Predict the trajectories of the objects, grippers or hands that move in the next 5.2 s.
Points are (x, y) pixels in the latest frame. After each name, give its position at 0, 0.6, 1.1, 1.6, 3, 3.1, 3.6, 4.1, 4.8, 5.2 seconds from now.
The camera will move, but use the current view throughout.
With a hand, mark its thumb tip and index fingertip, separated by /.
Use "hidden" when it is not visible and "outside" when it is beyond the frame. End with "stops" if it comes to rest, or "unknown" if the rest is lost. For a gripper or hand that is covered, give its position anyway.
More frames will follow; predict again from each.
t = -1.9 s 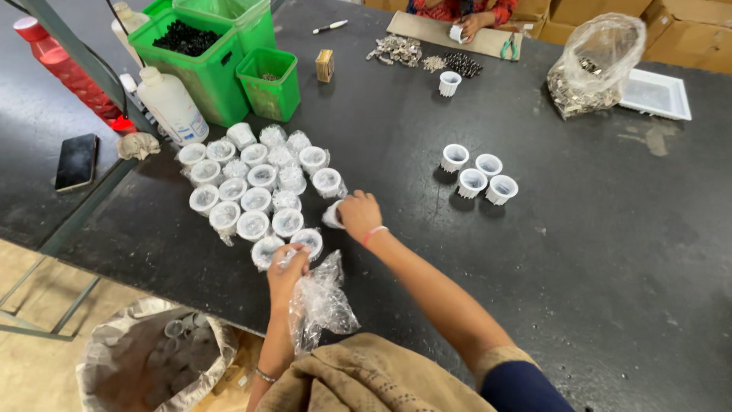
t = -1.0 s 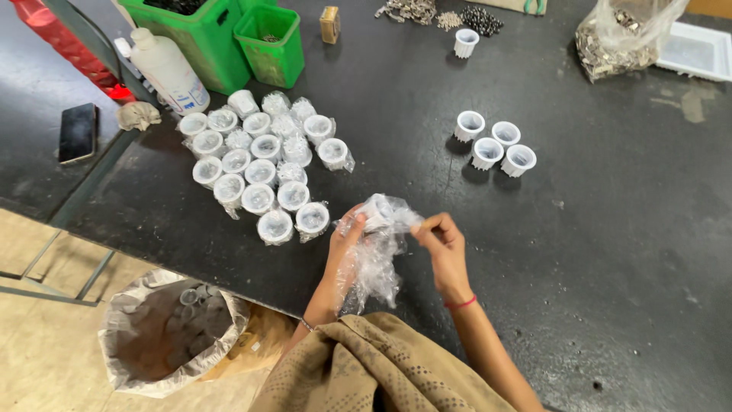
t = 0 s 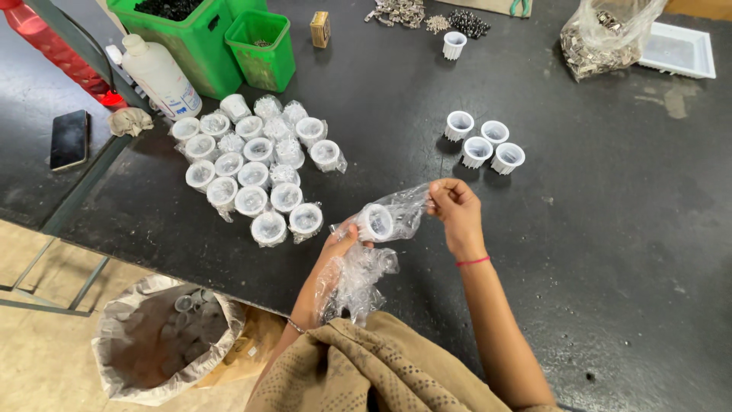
white plastic ribbed cup: (374, 223) (371, 219) (380, 229) (456, 160) (463, 144) stops
white plastic ribbed cup: (305, 220) (305, 220) (305, 220) (305, 220) (338, 226) (357, 222) (397, 228) (373, 230) (374, 221) (372, 220)
bunch of clear plastic wrappers: (357, 280) (371, 280) (376, 280) (365, 243) (323, 294) (328, 295) (380, 297) (371, 287) (379, 279) (375, 280)
left hand: (352, 226)/(368, 214) (372, 229)/(363, 207) (373, 223)/(377, 218) (344, 210)/(338, 221) (332, 245)/(319, 226) (340, 252)/(330, 226) (412, 256)/(399, 213) (376, 236)/(380, 226) (379, 227)/(380, 218) (373, 223)/(380, 220)
right hand: (435, 187)/(437, 188) (424, 206)/(420, 207) (400, 244)/(402, 230) (469, 160)/(470, 158) (354, 221)/(355, 222) (375, 216)/(375, 216) (415, 230)/(407, 234) (440, 196)/(439, 211) (418, 225)/(427, 213) (430, 221)/(420, 215)

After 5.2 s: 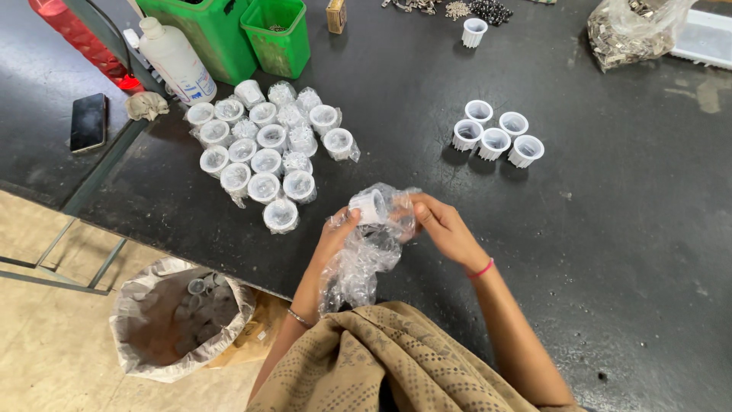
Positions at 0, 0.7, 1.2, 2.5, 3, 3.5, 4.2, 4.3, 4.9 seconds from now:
white plastic ribbed cup: (367, 207) (369, 210) (372, 209) (505, 163) stops
white plastic ribbed cup: (299, 185) (299, 185) (299, 185) (299, 185) (276, 172) (331, 189) (384, 210) (382, 211) (383, 226)
bunch of clear plastic wrappers: (357, 268) (352, 268) (353, 268) (245, 259) (183, 263) (252, 250) (360, 260) (366, 261) (370, 272)
left hand: (356, 211)/(365, 208) (357, 212)/(365, 208) (362, 212)/(366, 204) (222, 223)/(215, 240) (168, 235)/(162, 225) (271, 215)/(271, 204) (387, 223)/(380, 193) (388, 224)/(380, 199) (379, 240)/(381, 224)
right hand: (409, 210)/(401, 204) (416, 223)/(414, 196) (396, 230)/(399, 189) (438, 170)/(439, 157) (270, 172)/(264, 172) (326, 188)/(329, 189) (398, 206)/(394, 209) (398, 204)/(394, 208) (431, 167)/(436, 173)

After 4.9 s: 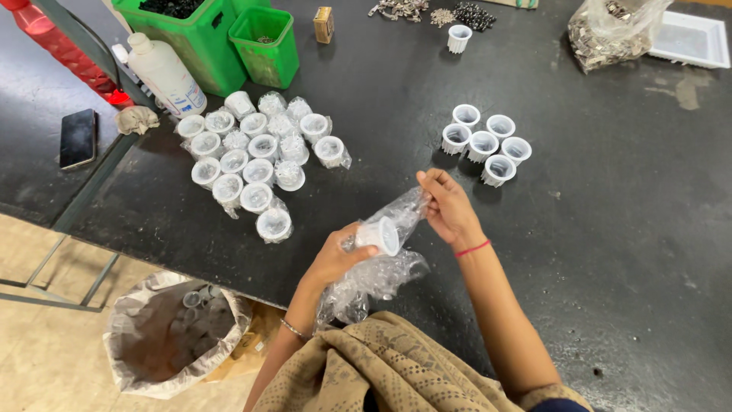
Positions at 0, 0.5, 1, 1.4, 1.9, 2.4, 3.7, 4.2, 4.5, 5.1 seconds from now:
white plastic ribbed cup: (377, 237) (368, 222) (365, 215) (382, 219) (386, 219) (455, 172) (457, 156) stops
white plastic ribbed cup: (273, 224) (273, 224) (273, 224) (273, 224) (273, 224) (273, 224) (265, 220) (326, 186) (337, 197) (354, 208)
bunch of clear plastic wrappers: (366, 284) (367, 267) (363, 259) (380, 256) (371, 252) (363, 246) (181, 280) (285, 243) (310, 251) (343, 254)
left hand: (374, 252)/(375, 235) (363, 229)/(371, 218) (359, 214)/(364, 200) (376, 216)/(380, 202) (367, 206)/(363, 204) (354, 212)/(342, 214) (176, 243)/(163, 233) (295, 207)/(288, 162) (320, 213)/(322, 178) (348, 219)/(349, 186)
right hand: (422, 176)/(428, 182) (398, 212)/(404, 187) (416, 193)/(404, 196) (401, 205)/(392, 210) (403, 212)/(399, 213) (464, 170)/(465, 168) (244, 209)/(233, 194) (317, 181)/(325, 180) (328, 200)/(330, 186) (360, 204)/(359, 201)

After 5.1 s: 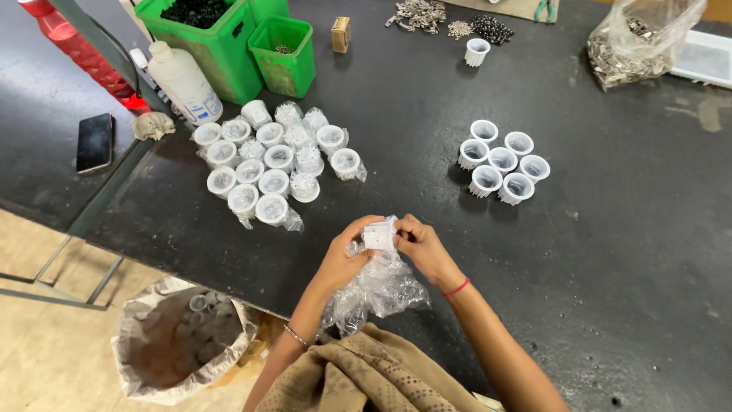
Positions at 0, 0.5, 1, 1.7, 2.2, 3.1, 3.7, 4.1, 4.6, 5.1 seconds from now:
white plastic ribbed cup: (379, 236) (396, 241) (369, 236) (377, 234) (386, 238) (453, 178) (380, 179) stops
bunch of clear plastic wrappers: (373, 292) (380, 294) (363, 290) (370, 287) (372, 285) (331, 254) (140, 336) (153, 293) (214, 318) (190, 324)
left hand: (379, 255)/(380, 221) (400, 258)/(402, 228) (371, 252)/(368, 224) (379, 255)/(378, 225) (381, 252)/(379, 223) (311, 222)/(308, 224) (22, 378)/(56, 368) (24, 318)/(24, 323) (165, 313)/(157, 317) (147, 330)/(142, 334)
right hand: (389, 239)/(388, 235) (444, 208)/(441, 209) (438, 212)/(446, 205) (426, 239)/(416, 233) (413, 244)/(405, 239) (456, 186)/(457, 182) (315, 245)/(313, 229) (207, 280)/(213, 247) (237, 276)/(244, 251) (189, 299)/(194, 267)

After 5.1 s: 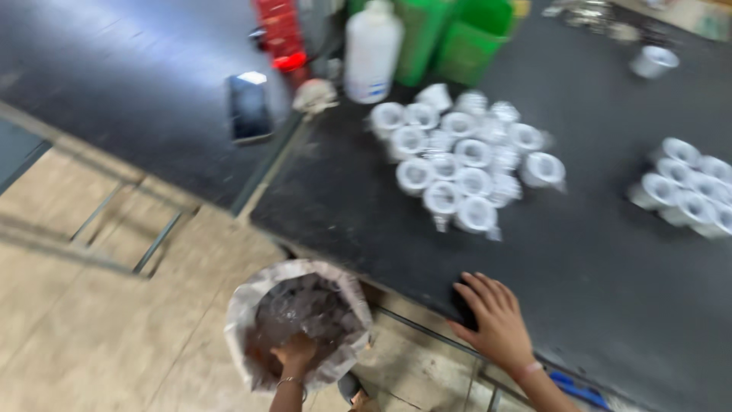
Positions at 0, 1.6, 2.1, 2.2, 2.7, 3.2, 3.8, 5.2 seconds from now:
white plastic ribbed cup: (475, 215) (475, 215) (475, 215) (475, 215) (475, 215) (426, 208) (418, 229) (547, 245)
bunch of clear plastic wrappers: (300, 315) hidden hidden (275, 308) stops
clear plastic wrapper: hidden hidden hidden hidden (542, 251) (461, 216) (442, 232) (606, 272)
left hand: (320, 334)/(306, 336) (511, 220)/(501, 204) unknown
right hand: (451, 322)/(461, 284) (571, 302)/(552, 316) (611, 406)/outside outside (554, 301)/(531, 301) (463, 215)/(459, 209) (442, 231)/(445, 228) (693, 277)/(677, 270)

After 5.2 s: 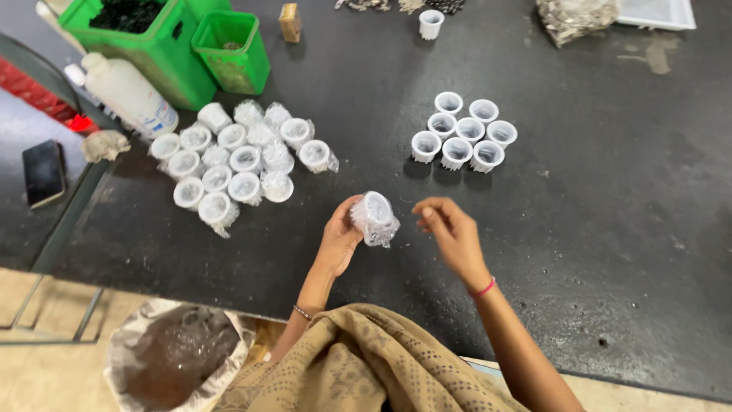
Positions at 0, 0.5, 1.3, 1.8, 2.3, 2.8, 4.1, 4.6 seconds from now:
white plastic ribbed cup: (373, 214) (375, 221) (387, 223) (383, 224) (396, 229) (469, 177) (475, 174) (475, 174)
white plastic ribbed cup: (316, 156) (316, 156) (316, 156) (316, 156) (316, 156) (316, 156) (346, 190) (399, 222)
clear plastic wrapper: (379, 228) (398, 226) (404, 233) (401, 235) (404, 232) (316, 220) (327, 243) (370, 259)
left hand: (366, 226)/(361, 198) (374, 233)/(367, 210) (379, 224)/(375, 207) (378, 222)/(376, 209) (376, 224)/(375, 217) (296, 238)/(296, 226) (314, 244)/(307, 234) (368, 228)/(360, 240)
right hand: (421, 213)/(414, 209) (417, 215)/(416, 210) (431, 224)/(425, 219) (426, 234)/(415, 213) (412, 222)/(409, 217) (470, 186)/(472, 179) (350, 184)/(353, 183) (408, 223)/(407, 221)

